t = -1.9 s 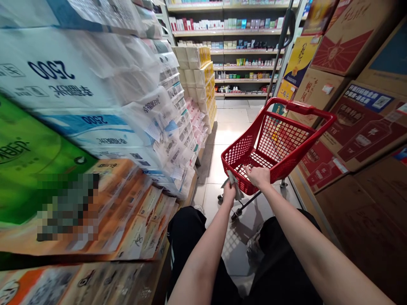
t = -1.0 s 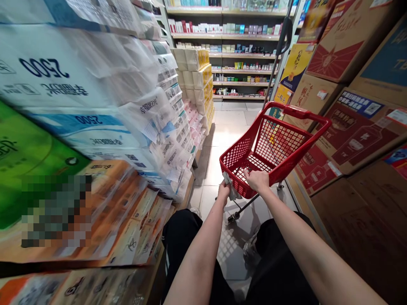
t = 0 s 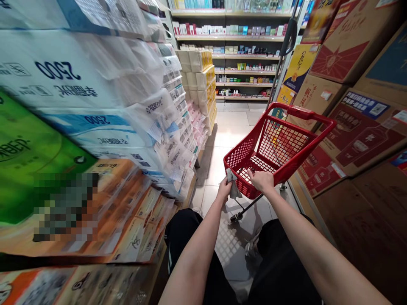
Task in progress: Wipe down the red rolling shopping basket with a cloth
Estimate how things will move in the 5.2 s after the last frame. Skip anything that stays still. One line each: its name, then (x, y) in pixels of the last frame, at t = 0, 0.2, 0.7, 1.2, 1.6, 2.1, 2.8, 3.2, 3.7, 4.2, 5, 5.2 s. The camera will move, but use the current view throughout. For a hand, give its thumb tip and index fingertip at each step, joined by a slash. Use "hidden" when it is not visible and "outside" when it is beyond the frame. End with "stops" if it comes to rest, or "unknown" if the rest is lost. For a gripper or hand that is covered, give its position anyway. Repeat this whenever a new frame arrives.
red rolling shopping basket: (271, 153) (271, 154) (272, 154) (274, 155) (272, 155) (269, 152) (261, 151) (258, 150) (261, 153) (264, 151) stops
grey cleaning cloth: (232, 182) (231, 186) (230, 179) (233, 183) (226, 192) (223, 186) (227, 186) (232, 186) (230, 186) (230, 191) (231, 199) (236, 191)
left hand: (234, 181)/(234, 176) (230, 184)/(231, 181) (233, 177)/(232, 173) (236, 189)/(237, 184) (228, 191)/(228, 187) (224, 187)/(224, 182) (227, 185)/(225, 178) (231, 184)/(232, 177) (230, 184)/(232, 178) (231, 193)/(231, 188) (233, 193)/(230, 189) (238, 186)/(235, 183)
right hand: (249, 171)/(257, 180) (251, 172)/(259, 180) (251, 172)/(259, 180) (254, 174)/(263, 182) (246, 173)/(252, 179) (240, 181)/(246, 183) (250, 178)/(256, 182) (248, 181)/(255, 184) (251, 183)/(257, 185) (253, 182)/(258, 185) stops

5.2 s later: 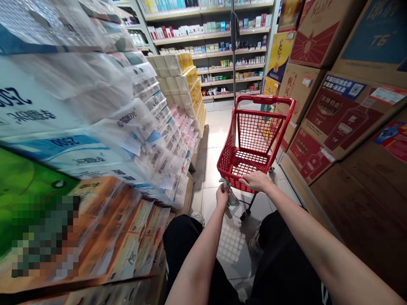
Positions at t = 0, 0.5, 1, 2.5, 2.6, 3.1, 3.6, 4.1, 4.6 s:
grey cleaning cloth: (228, 191) (230, 191) (217, 162) hidden (235, 174) (234, 159) (237, 176) (234, 166) (235, 168)
left hand: (229, 187)/(226, 183) (233, 187)/(233, 184) (222, 166)/(216, 160) unknown
right hand: (240, 180)/(248, 182) (243, 179)/(249, 181) (242, 180)/(248, 183) (253, 177)/(257, 184) (253, 176)/(258, 185) (257, 176)/(261, 183) (258, 179)/(263, 185) (257, 175)/(262, 180) (247, 173)/(251, 181)

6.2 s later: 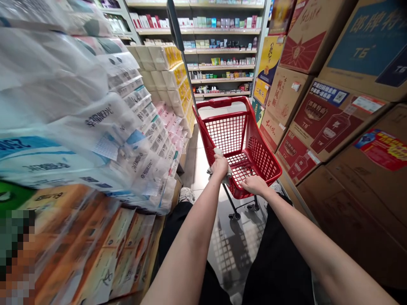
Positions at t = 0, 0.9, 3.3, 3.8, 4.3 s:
grey cleaning cloth: (219, 159) (229, 190) (226, 192) (225, 189) (229, 192)
left hand: (223, 158)/(219, 159) (232, 194)/(228, 189) (225, 193)/(226, 191) (230, 186)/(228, 187) (233, 185)/(232, 186)

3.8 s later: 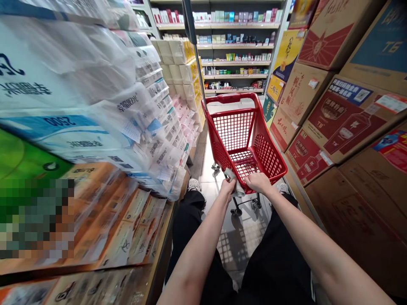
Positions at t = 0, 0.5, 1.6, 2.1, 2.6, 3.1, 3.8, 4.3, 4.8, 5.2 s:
grey cleaning cloth: (233, 180) (236, 182) (225, 174) (226, 168) (224, 170) (225, 165) (226, 165) (228, 166) (222, 167) (235, 167)
left hand: (238, 176)/(235, 178) (240, 176)/(239, 177) (226, 172)/(228, 172) (234, 171)/(230, 166) (231, 170)/(227, 169) (231, 171)/(227, 161) (232, 169)/(230, 162) (233, 170)/(233, 166) (225, 168)/(224, 165) (240, 173)/(239, 169)
right hand: (246, 177)/(251, 182) (248, 177)/(253, 182) (250, 180)/(256, 185) (249, 179)/(255, 185) (250, 180)/(256, 186) (249, 180)/(255, 186) (251, 178)/(256, 185) (241, 169)/(241, 176) (248, 169)/(248, 180) (249, 168)/(249, 176)

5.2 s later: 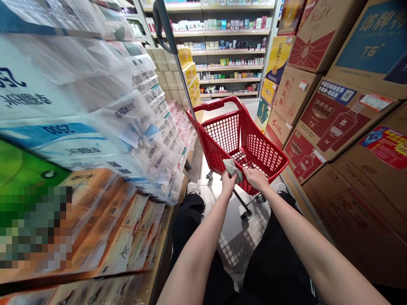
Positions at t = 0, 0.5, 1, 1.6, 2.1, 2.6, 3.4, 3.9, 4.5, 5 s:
grey cleaning cloth: (232, 169) (223, 162) (238, 172) (241, 172) (231, 162) (217, 153) (231, 161) (221, 154) (231, 161) (213, 150)
left hand: (237, 174)/(236, 170) (226, 161)/(220, 156) (242, 175)/(240, 173) (244, 174)/(243, 174) (243, 168)/(246, 166) (225, 157)/(227, 156) (239, 165)/(242, 162) (233, 158)/(234, 157) (241, 164)/(242, 161) (218, 153)/(222, 150)
right hand: (245, 169)/(246, 177) (245, 171)/(247, 181) (247, 171)/(248, 181) (253, 169)/(252, 178) (252, 171)/(252, 178) (255, 168)/(255, 178) (258, 167)/(257, 176) (261, 166)/(262, 176) (263, 165)/(265, 172) (265, 164)/(268, 173)

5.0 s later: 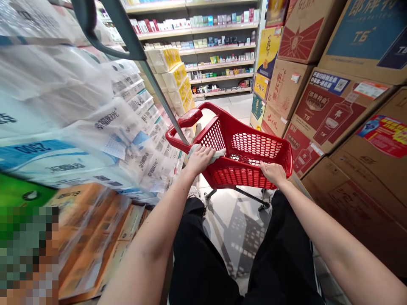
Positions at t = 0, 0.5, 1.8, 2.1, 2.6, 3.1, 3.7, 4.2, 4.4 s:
grey cleaning cloth: (206, 153) (202, 152) (193, 154) (203, 154) (237, 163) (209, 156) (210, 169) (216, 169) (227, 169)
left hand: (211, 156)/(215, 153) (208, 155)/(211, 153) (192, 164)/(194, 156) (206, 165)/(206, 158) (237, 174)/(240, 167) (208, 164)/(207, 155) (211, 176)/(211, 171) (223, 173)/(223, 172) (235, 176)/(236, 172)

